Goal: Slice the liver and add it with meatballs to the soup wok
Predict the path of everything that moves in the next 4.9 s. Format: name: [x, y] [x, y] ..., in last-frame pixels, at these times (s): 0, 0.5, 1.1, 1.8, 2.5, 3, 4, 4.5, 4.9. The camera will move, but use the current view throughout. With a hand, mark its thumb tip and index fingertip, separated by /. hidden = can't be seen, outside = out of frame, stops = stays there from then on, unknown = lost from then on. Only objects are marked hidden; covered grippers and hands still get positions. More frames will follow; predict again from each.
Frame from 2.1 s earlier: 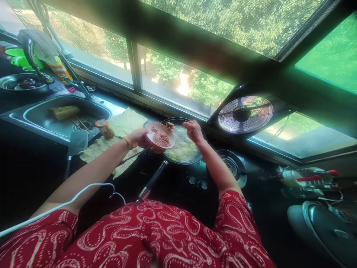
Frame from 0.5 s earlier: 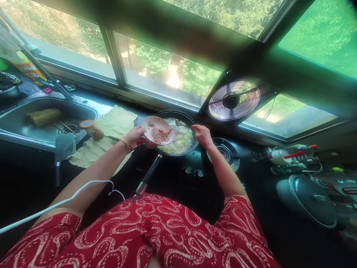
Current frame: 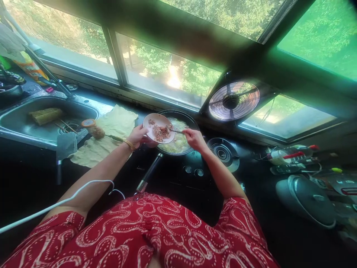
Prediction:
white shallow bowl: [159, 128] [162, 126] [166, 124] [173, 139] [174, 136] [170, 131] [174, 137] [175, 136] [168, 133]
metal spoon: [175, 131] [181, 122] [182, 124] [180, 138] [186, 139] [177, 143] [188, 135] [194, 131] [199, 133]
right hand: [185, 133]/[179, 133] [191, 127]/[186, 125] [194, 126]/[189, 126] [185, 139]/[184, 141] [194, 140]/[193, 141] [188, 142]/[186, 143] [194, 137]/[190, 138] [201, 134]/[197, 134] [205, 133]/[201, 133]

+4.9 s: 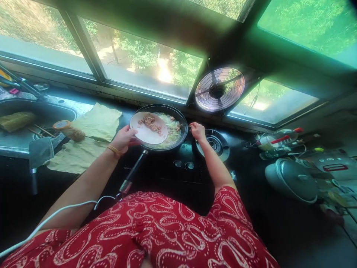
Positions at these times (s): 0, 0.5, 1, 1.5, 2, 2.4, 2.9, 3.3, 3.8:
white shallow bowl: [149, 128] [141, 131] [142, 130] [140, 132] [149, 132] [145, 129] [145, 126] [144, 125] [146, 129]
metal spoon: [185, 126] [178, 123] [178, 124] [180, 130] [162, 122] [160, 121] [160, 119] [160, 112] [157, 121]
left hand: [139, 133]/[139, 128] [131, 136]/[131, 130] [132, 136]/[132, 131] [129, 138]/[129, 132] [141, 134]/[140, 130] [137, 132]/[137, 128] [137, 128]/[136, 125] [135, 127]/[134, 125] [136, 129]/[137, 129]
right hand: [191, 125]/[188, 126] [183, 125]/[181, 126] [184, 125]/[182, 125] [184, 128]/[181, 130] [169, 121]/[166, 123] [169, 120]/[163, 122] [168, 119]/[165, 121] [168, 111]/[166, 113] [164, 119]/[162, 122]

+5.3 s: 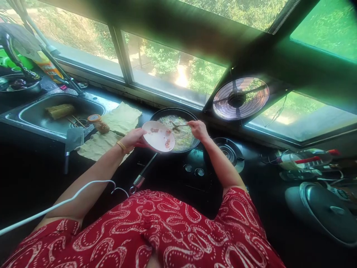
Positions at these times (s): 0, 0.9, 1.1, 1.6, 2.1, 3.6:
white shallow bowl: [158, 137] [167, 142] [166, 141] [159, 131] [158, 127] [157, 127]
metal spoon: [181, 126] [169, 135] [177, 133] [181, 132] [182, 131] [182, 114]
left hand: [147, 134]/[149, 134] [156, 136]/[158, 136] [155, 136]/[156, 136] [149, 131]/[152, 126] [149, 128]/[149, 116] [145, 128]/[147, 116]
right hand: [189, 124]/[186, 125] [180, 133]/[176, 135] [186, 132]/[183, 134] [190, 131]/[188, 132] [190, 130]/[187, 131] [190, 118]/[188, 119]

